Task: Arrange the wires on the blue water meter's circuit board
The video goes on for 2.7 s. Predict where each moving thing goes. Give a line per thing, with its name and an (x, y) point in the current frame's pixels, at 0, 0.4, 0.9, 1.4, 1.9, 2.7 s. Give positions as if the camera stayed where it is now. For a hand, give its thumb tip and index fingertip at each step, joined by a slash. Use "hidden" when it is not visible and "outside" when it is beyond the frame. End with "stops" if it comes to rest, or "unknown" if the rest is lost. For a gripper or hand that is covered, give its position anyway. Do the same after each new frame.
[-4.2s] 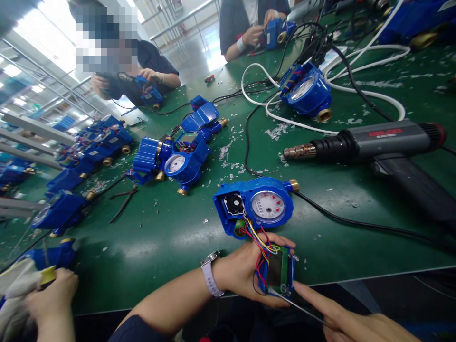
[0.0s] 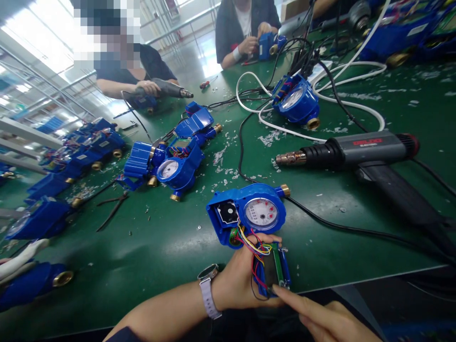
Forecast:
left hand: (287, 307)/(273, 243) (287, 304)/(273, 242) (288, 302)/(271, 238) (293, 314)/(270, 240) (294, 310)/(276, 240) (287, 309)/(275, 243)

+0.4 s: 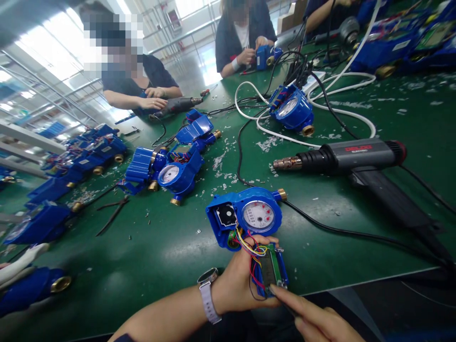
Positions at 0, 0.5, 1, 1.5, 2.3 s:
left hand: (285, 306)/(270, 245) (285, 304)/(268, 241) (290, 315)/(268, 243) (291, 313)/(273, 242) (284, 311)/(272, 246)

